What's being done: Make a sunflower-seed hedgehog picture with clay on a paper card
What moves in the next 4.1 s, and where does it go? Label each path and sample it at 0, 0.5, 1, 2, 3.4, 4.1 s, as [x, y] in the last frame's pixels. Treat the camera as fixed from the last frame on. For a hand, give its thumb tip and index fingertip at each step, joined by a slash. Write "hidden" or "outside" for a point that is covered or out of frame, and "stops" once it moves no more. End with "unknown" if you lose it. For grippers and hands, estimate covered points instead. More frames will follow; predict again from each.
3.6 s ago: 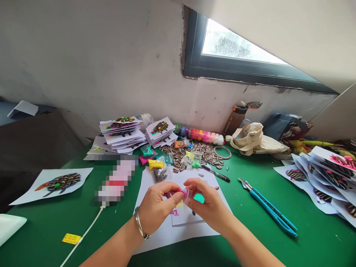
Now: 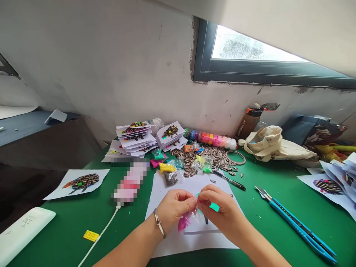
small clear bag of pink clay: [187, 219] [187, 214] [188, 216] [190, 209] stops
left hand: [202, 199]/[197, 210] [199, 195]/[197, 201] [200, 195]/[198, 203] [196, 190]/[194, 200] [202, 201]/[200, 206] [201, 198]/[198, 204]
right hand: [201, 205]/[199, 208] [201, 197]/[200, 201] [203, 200]/[202, 203] [207, 194]/[203, 194] [201, 202]/[200, 208] [201, 196]/[200, 201]

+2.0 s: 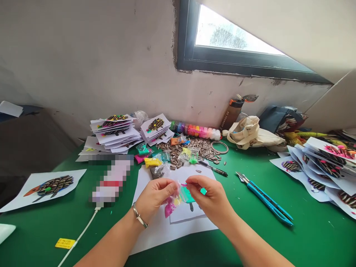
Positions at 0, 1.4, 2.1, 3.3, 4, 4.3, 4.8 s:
small clear bag of pink clay: [173, 202] [171, 203] [171, 201] [169, 200] [172, 197] [181, 186] [179, 190]
left hand: [180, 183]/[178, 192] [186, 193]/[184, 197] [184, 190]/[182, 196] [181, 187]/[182, 193] [180, 181]/[182, 190] [179, 185]/[178, 177] [182, 189]/[184, 190]
right hand: [190, 186]/[186, 186] [185, 193]/[184, 200] [185, 188]/[184, 193] [184, 188]/[186, 192] [181, 189]/[180, 198] [185, 185]/[185, 193] [184, 191]/[183, 198]

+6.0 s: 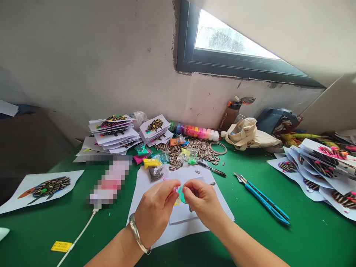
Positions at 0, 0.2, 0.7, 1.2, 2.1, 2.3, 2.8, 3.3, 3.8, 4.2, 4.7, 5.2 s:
small clear bag of pink clay: [177, 192] [177, 185] [177, 191] [158, 170] [156, 168] [157, 167] [159, 168] [158, 166] stops
tiny piece of pink clay: hidden hidden hidden hidden hidden hidden hidden [187, 189] [184, 190] [183, 187] [183, 188] [178, 192]
left hand: [175, 193]/[180, 185] [176, 194]/[184, 194] [178, 192]/[180, 179] [160, 169]/[149, 156] [159, 167]/[148, 154] [160, 167]/[148, 154] [164, 171]/[154, 155] [163, 171]/[154, 156] [164, 172]/[156, 156] stops
right hand: [185, 189]/[183, 197] [185, 189]/[185, 198] [183, 191]/[184, 199] [190, 176]/[186, 184] [196, 172]/[198, 182] [193, 175]/[190, 174] [190, 176]/[187, 176] [187, 181]/[186, 180] [184, 188]/[184, 191] [185, 186]/[185, 194] [185, 186]/[181, 189] [181, 192]/[174, 193]

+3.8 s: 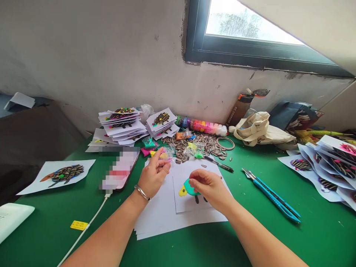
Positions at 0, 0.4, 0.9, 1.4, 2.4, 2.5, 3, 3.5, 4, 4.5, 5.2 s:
small clear bag of pink clay: [165, 156] [165, 156] [166, 156] [167, 156] [167, 157] [167, 157] [167, 158] [168, 157] [170, 151] stops
tiny piece of pink clay: [190, 182] [189, 179] [189, 180] [184, 183] hidden hidden [181, 188] stops
striped sunflower seed: [219, 178] [219, 178] [219, 178] [219, 178] [219, 178] [219, 178] [219, 178] [219, 178] [217, 175] [206, 164] [208, 170]
left hand: [171, 163]/[162, 148] [171, 164]/[163, 148] [170, 164]/[163, 148] [170, 164]/[163, 149] [169, 166]/[165, 150] [169, 166]/[165, 150] [170, 165]/[165, 150] [171, 167]/[164, 148] [173, 160]/[176, 154] [183, 176]/[186, 174] [184, 175]/[188, 175]
right hand: [190, 180]/[190, 183] [191, 178]/[192, 185] [192, 178]/[188, 180] [187, 183]/[180, 184] [189, 193]/[179, 194] [190, 192]/[179, 192] [199, 179]/[188, 176] [217, 166]/[211, 165] [223, 178]/[220, 180] [212, 169]/[209, 172] [212, 173]/[208, 172]

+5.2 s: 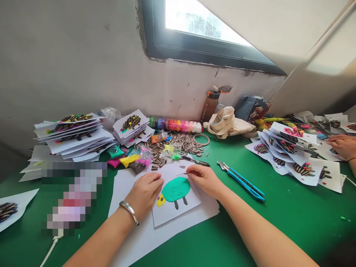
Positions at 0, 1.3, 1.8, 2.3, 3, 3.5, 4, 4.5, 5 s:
paper card with green clay hedgehog: [176, 194] [169, 197] stops
striped sunflower seed: [186, 174] [163, 188] stops
striped sunflower seed: [182, 167] [182, 167] [182, 167] [182, 167] [182, 167] [181, 167] [169, 191] [163, 191] [164, 191]
right hand: [190, 175]/[186, 175] [167, 186]/[164, 189] [167, 187]/[166, 193] [168, 187]/[165, 190] [177, 177]/[174, 180] [183, 165]/[183, 170] [174, 190]/[171, 195] [169, 191]/[163, 195] [168, 190]/[165, 195]

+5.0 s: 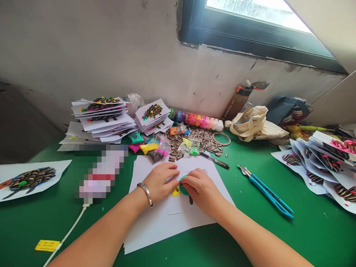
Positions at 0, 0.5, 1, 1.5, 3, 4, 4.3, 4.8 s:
right hand: [186, 183]/[182, 187] [185, 182]/[182, 189] [188, 181]/[184, 186] [188, 181]/[185, 187] [192, 185]/[187, 185] [186, 185]/[182, 188] [190, 184]/[188, 189] [192, 169]/[188, 171]

